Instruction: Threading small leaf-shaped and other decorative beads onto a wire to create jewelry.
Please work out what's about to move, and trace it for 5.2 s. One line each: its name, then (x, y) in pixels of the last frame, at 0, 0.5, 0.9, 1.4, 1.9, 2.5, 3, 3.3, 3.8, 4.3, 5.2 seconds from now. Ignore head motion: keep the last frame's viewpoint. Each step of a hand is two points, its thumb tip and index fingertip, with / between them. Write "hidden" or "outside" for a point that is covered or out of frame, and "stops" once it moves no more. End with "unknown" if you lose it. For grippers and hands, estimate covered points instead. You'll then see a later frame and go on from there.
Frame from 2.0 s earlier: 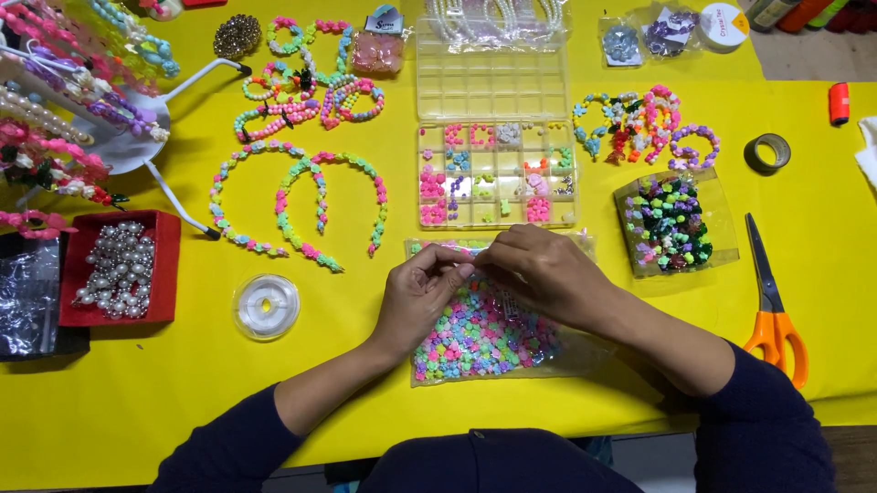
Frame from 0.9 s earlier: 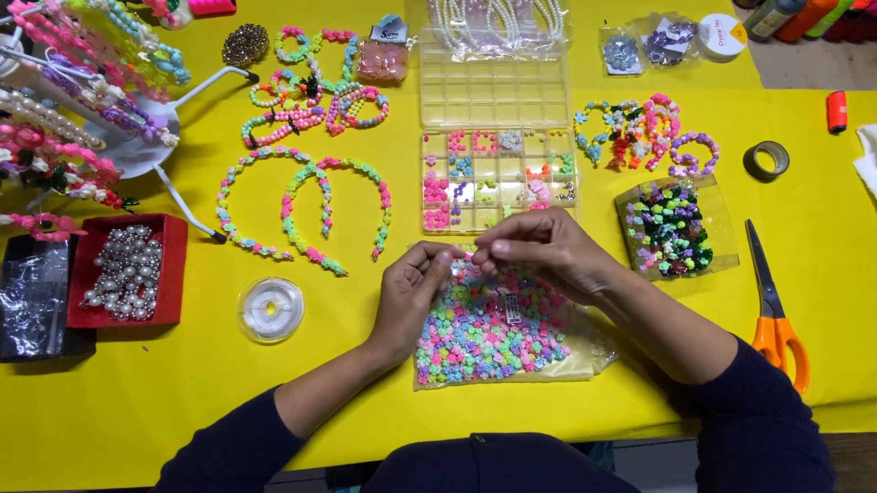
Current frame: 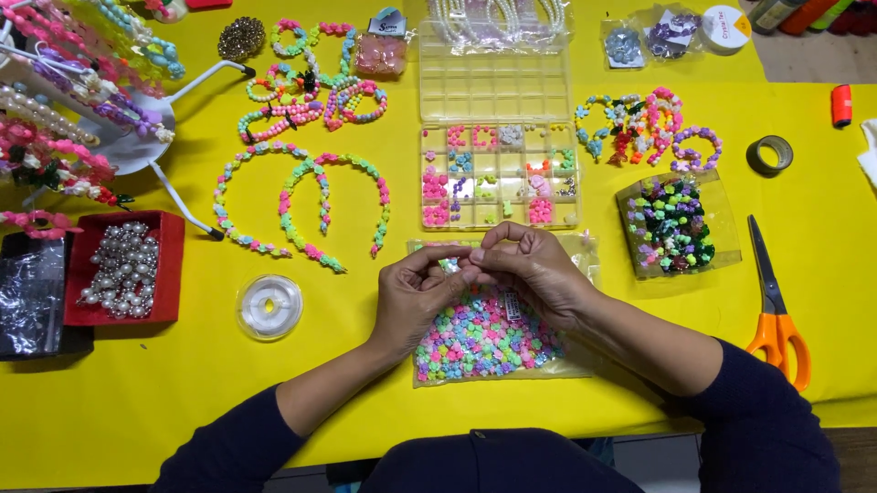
small orange bead: hidden hidden hidden hidden (500, 208) (479, 260) (479, 264) (478, 270) (483, 280) hidden hidden
thin clear beading wire: (466, 266) (473, 268) (475, 268) (476, 267) (476, 269) (475, 275) (475, 277) (477, 279) (478, 284) (478, 250) (480, 252)
left hand: (479, 276)/(472, 252) (473, 277)/(470, 269) (472, 273)/(471, 273) (472, 273)/(469, 272) (472, 276)/(471, 275) (474, 281)/(475, 280) (476, 283)/(476, 282) (477, 283)/(476, 282) (477, 285)/(476, 284) (458, 245)/(474, 242) (443, 267)/(457, 268)
right hand: (477, 256)/(484, 246) (489, 252)/(482, 241) (546, 159)/(540, 154) (536, 166)/(533, 163) (509, 215)/(497, 210) (477, 266)/(474, 258) (475, 273)/(475, 262) (477, 280)/(475, 268) (485, 284)/(483, 276) (525, 251)/(518, 250) (527, 243)/(521, 242)

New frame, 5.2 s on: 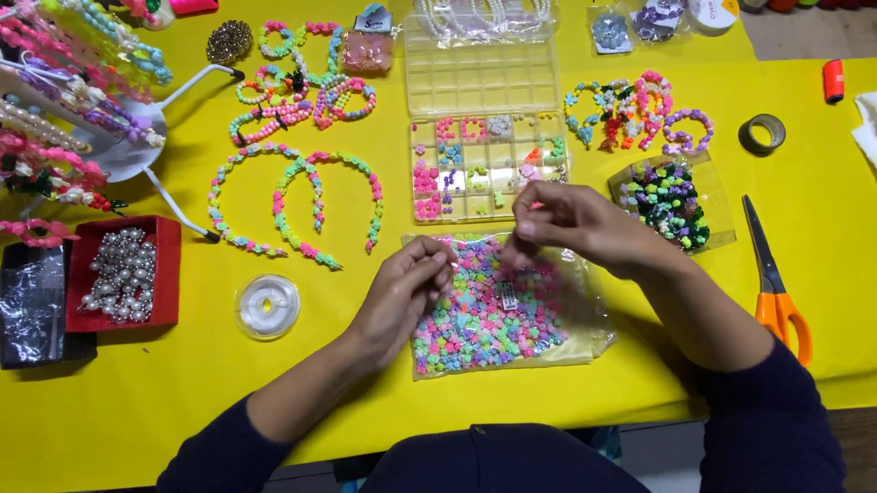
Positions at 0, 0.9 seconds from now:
thin clear beading wire: (473, 244) (468, 219)
left hand: (436, 261)/(451, 261) (441, 227)/(455, 220)
right hand: (519, 233)/(512, 233) (496, 208)/(497, 205)

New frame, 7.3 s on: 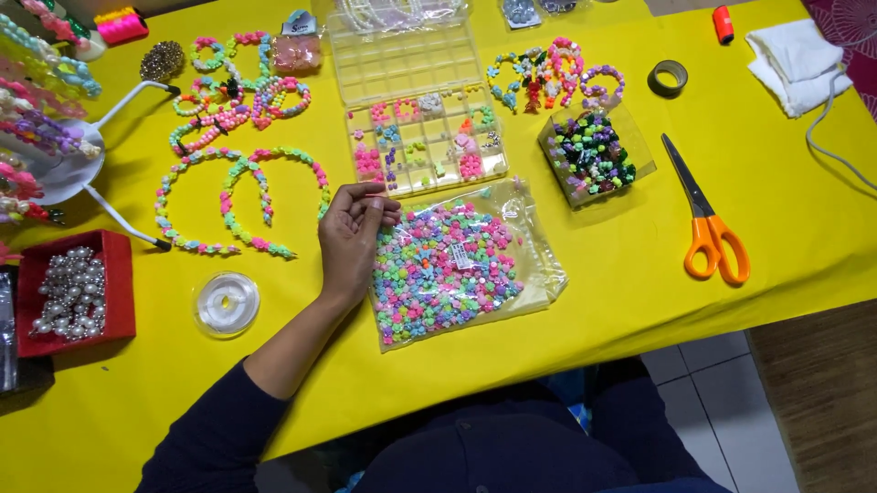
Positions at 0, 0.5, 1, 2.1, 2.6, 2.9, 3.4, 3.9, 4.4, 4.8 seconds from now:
small light blue bead: hidden hidden hidden hidden hidden hidden hidden (399, 128) (415, 190) hidden
thin clear beading wire: (384, 203) (377, 200) (355, 192) (351, 193) (351, 191) (308, 159) (332, 188) (350, 236) (360, 232) (391, 231)
left hand: (378, 198)/(382, 184) (372, 199)/(376, 187) (353, 195)/(356, 182) (342, 196)/(349, 185) (345, 194)/(353, 186) (308, 166)/(305, 151) (325, 194)/(327, 193) (343, 242)/(344, 239) (346, 248)/(351, 246) (374, 247)/(377, 244)

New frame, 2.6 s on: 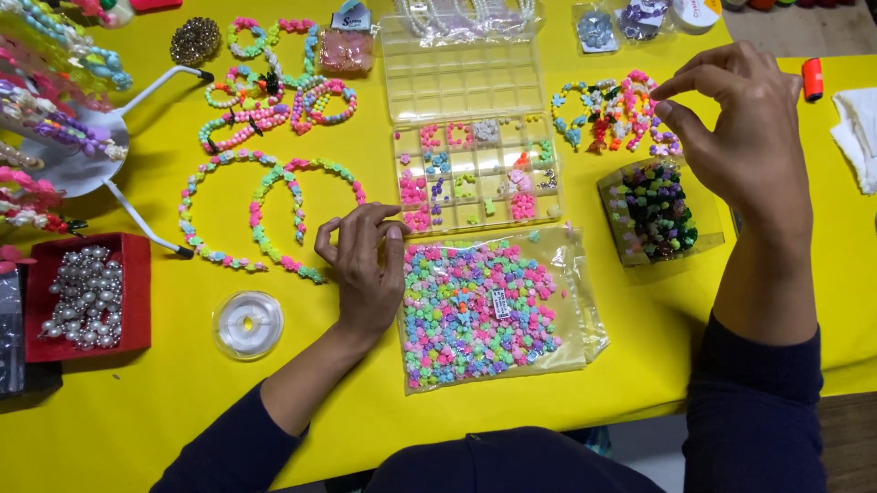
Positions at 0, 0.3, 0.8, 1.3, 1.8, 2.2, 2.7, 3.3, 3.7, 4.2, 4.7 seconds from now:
small light blue bead: hidden hidden hidden (459, 162) (469, 235) hidden hidden hidden (459, 236) (458, 248) (458, 254)
thin clear beading wire: (399, 226) (361, 195) (379, 222) (388, 268) (396, 259) (436, 275) (432, 269) (439, 267) (441, 268) (451, 277) (452, 278)
left hand: (392, 230)/(401, 220) (361, 204)/(358, 185) (370, 227)/(373, 226) (379, 273)/(381, 270) (379, 275)/(385, 273) (413, 284)/(417, 282) (423, 264)/(422, 253) (439, 263)/(443, 256) (435, 267)/(449, 279) (452, 281)/(455, 298) (453, 281)/(455, 298)
right hand: (659, 107)/(661, 93) (590, 125)/(588, 118) (444, 160)/(449, 163) (466, 173)/(463, 170) (477, 237)/(464, 231) (448, 269)/(443, 269) (443, 272)/(441, 272) (438, 276)/(434, 275) (467, 241)/(460, 227) (467, 250)/(455, 241) (467, 255)/(456, 246)

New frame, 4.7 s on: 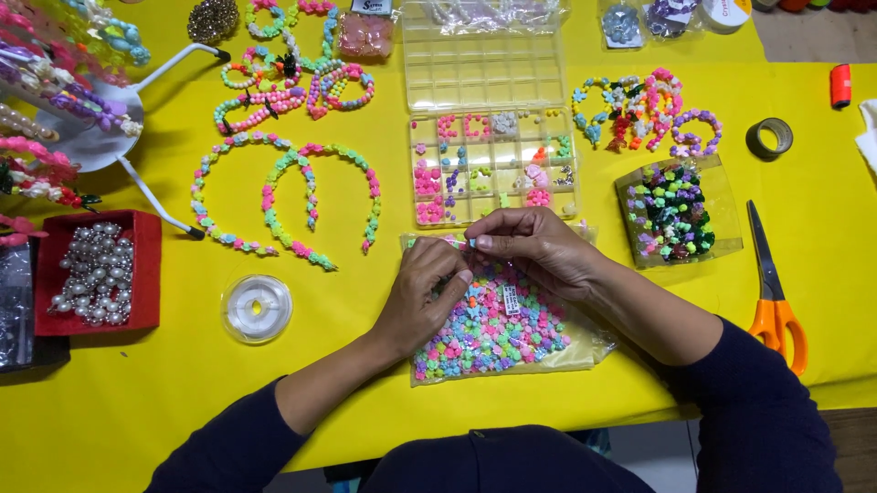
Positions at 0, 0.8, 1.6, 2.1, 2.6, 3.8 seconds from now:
left hand: (465, 270)/(467, 287) (466, 269)/(466, 286) (465, 268)/(465, 285) (466, 271)/(465, 289) (467, 270)/(464, 287) (471, 267)/(462, 263)
right hand: (481, 244)/(470, 235) (480, 251)/(469, 238) (471, 264)/(464, 238) (481, 238)/(472, 232) stops

